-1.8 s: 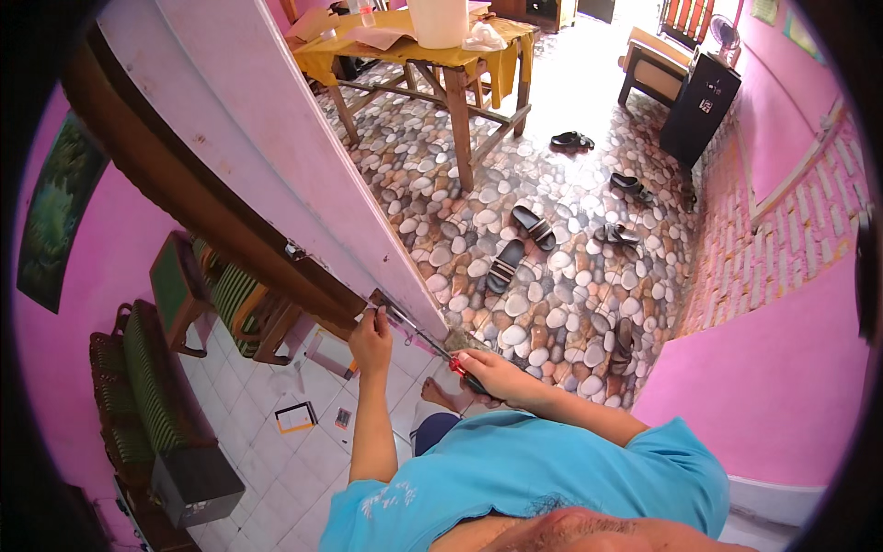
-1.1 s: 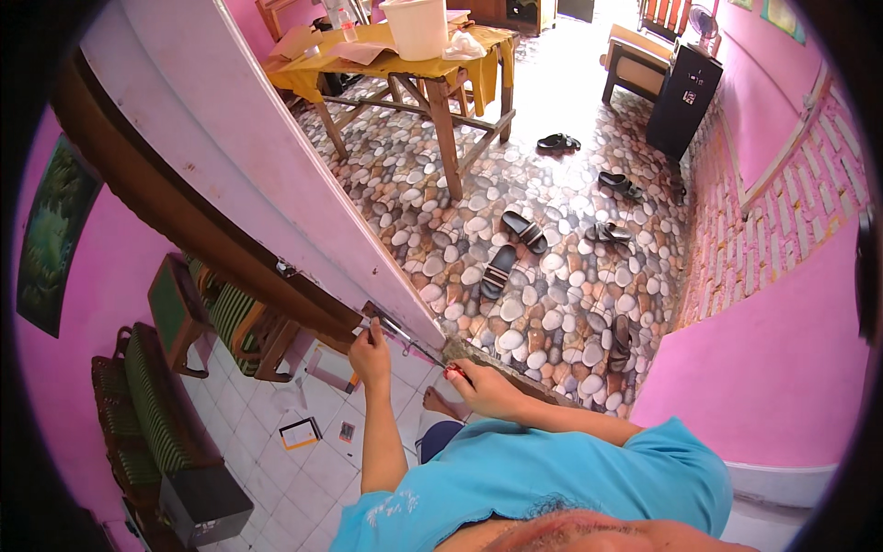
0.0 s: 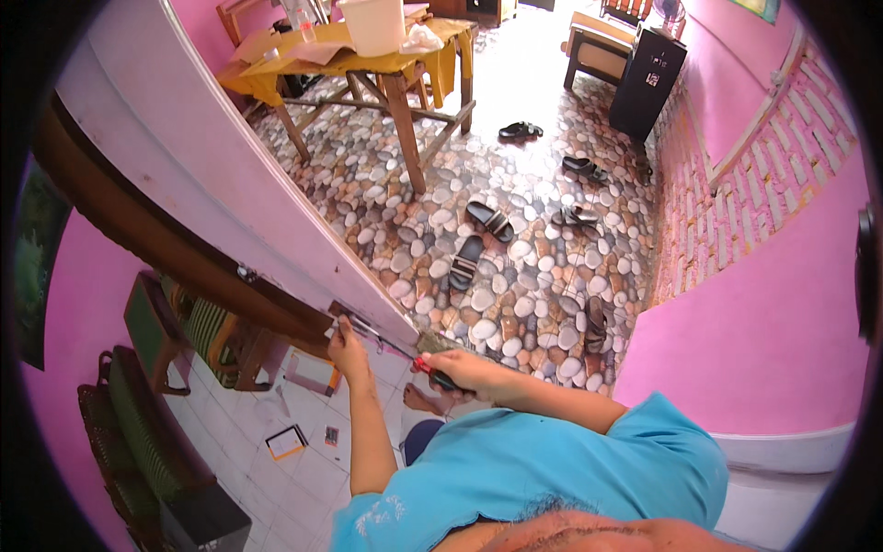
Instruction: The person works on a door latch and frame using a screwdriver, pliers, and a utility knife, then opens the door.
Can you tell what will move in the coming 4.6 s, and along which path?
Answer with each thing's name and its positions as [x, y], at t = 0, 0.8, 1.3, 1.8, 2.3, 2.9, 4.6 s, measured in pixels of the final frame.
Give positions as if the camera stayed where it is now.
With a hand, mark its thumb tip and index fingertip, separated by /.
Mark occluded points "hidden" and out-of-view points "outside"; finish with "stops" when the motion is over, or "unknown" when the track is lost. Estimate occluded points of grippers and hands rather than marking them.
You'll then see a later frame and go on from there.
left hand: [342, 317]/[357, 330] [347, 310]/[361, 317] stops
right hand: [425, 356]/[423, 377] [432, 348]/[425, 366] [435, 351]/[412, 361] [440, 353]/[417, 362] [432, 362]/[428, 335] [432, 365]/[427, 333] [436, 365]/[427, 349]

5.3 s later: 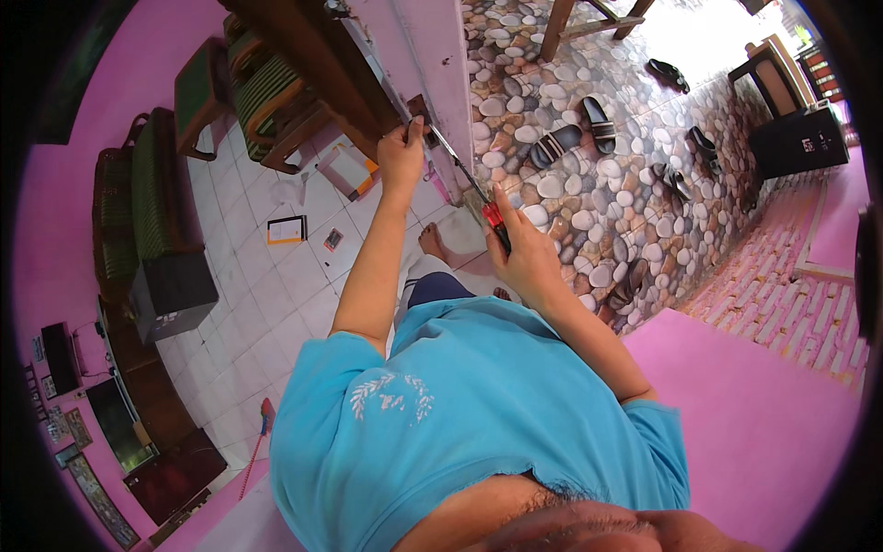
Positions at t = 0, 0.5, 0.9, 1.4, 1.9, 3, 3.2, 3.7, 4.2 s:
right hand: [489, 233]/[495, 199] [505, 224]/[486, 224] [509, 221]/[490, 206] [490, 232]/[501, 200] [499, 227]/[485, 228] [503, 228]/[483, 235] [500, 229]/[496, 233] [509, 229]/[497, 237] [501, 234]/[494, 231]

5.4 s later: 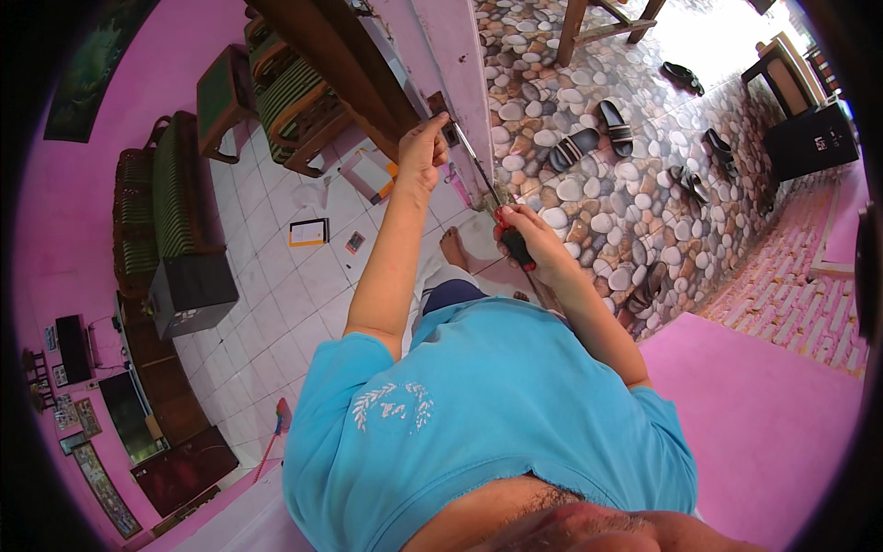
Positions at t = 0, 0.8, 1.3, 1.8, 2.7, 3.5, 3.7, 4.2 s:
red and black screwdriver: [498, 207] [494, 148] [478, 124] [547, 205] [473, 178] [443, 143] stops
left hand: [445, 115]/[435, 130] [441, 118]/[444, 125] [438, 122]/[443, 131] [435, 119]/[427, 139] [443, 118]/[451, 136] [446, 117]/[455, 132] stops
right hand: [504, 213]/[500, 220] [472, 141]/[475, 151] [451, 123]/[460, 131] [532, 206]/[542, 210] [452, 180]/[462, 177] [451, 161]/[452, 138] stops

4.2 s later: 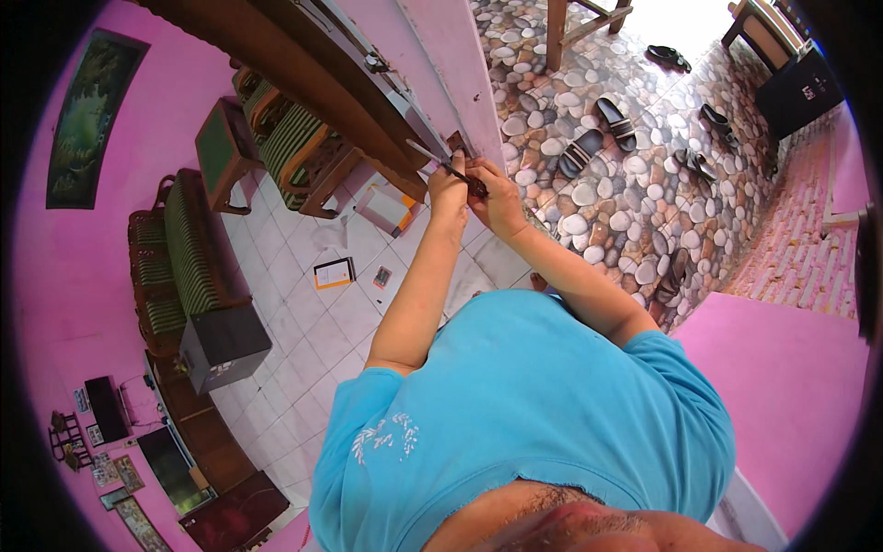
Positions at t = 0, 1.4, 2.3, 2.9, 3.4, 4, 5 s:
red and black screwdriver: [468, 181] [481, 151] [477, 149] [480, 153] [532, 219] [530, 227] [522, 221]
left hand: [458, 149]/[471, 160] [455, 153]/[450, 166] [455, 155]/[445, 159] [455, 156]/[447, 160] [462, 156]/[454, 173] [454, 152]/[457, 162] [451, 153]/[450, 158]
right hand: [471, 191]/[468, 171] [463, 155]/[468, 151] [461, 148]/[472, 150] [460, 148]/[471, 157] [529, 235]/[532, 215] [538, 245]/[535, 217] [528, 239]/[525, 212]

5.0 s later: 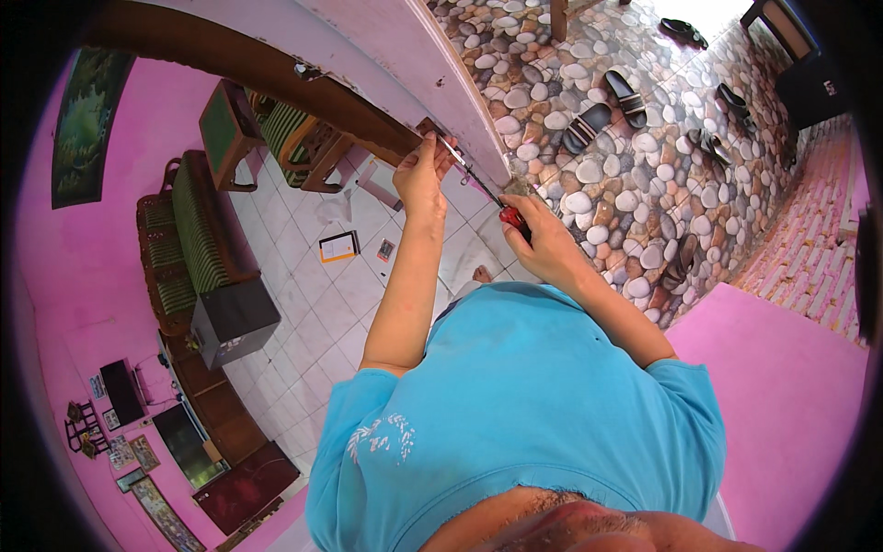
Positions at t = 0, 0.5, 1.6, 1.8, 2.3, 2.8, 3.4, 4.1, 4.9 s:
right hand: [510, 229]/[508, 200] [509, 228]/[505, 201] [512, 218]/[501, 216] [515, 218]/[508, 217] [513, 217]/[504, 220] [517, 216]/[511, 224] [526, 210]/[516, 224] [523, 208]/[509, 232] [524, 211]/[503, 228]

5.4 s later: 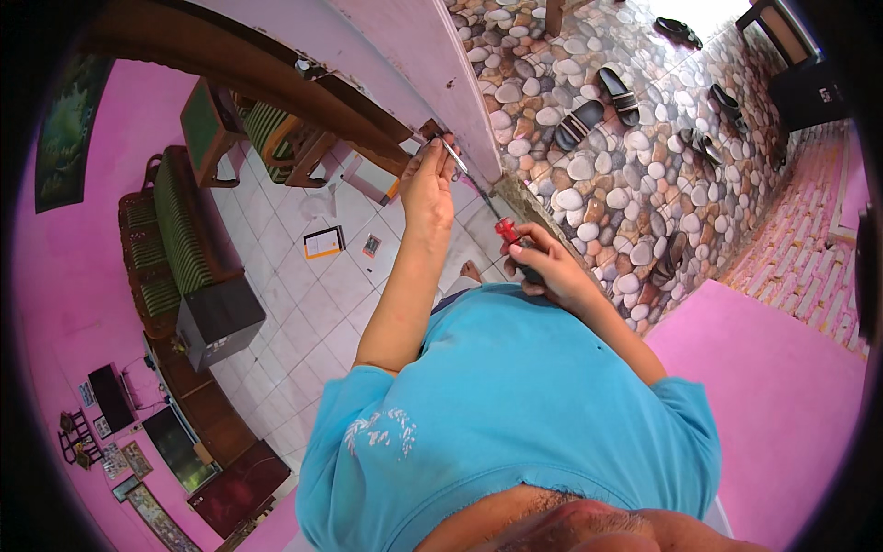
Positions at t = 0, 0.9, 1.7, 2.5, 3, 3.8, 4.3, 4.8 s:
right hand: [515, 240]/[507, 242] [516, 249]/[516, 227] [529, 234]/[519, 230] [534, 221]/[513, 228] [538, 220]/[513, 225] [522, 230]/[513, 229] [523, 234]/[517, 225] [530, 231]/[523, 224]

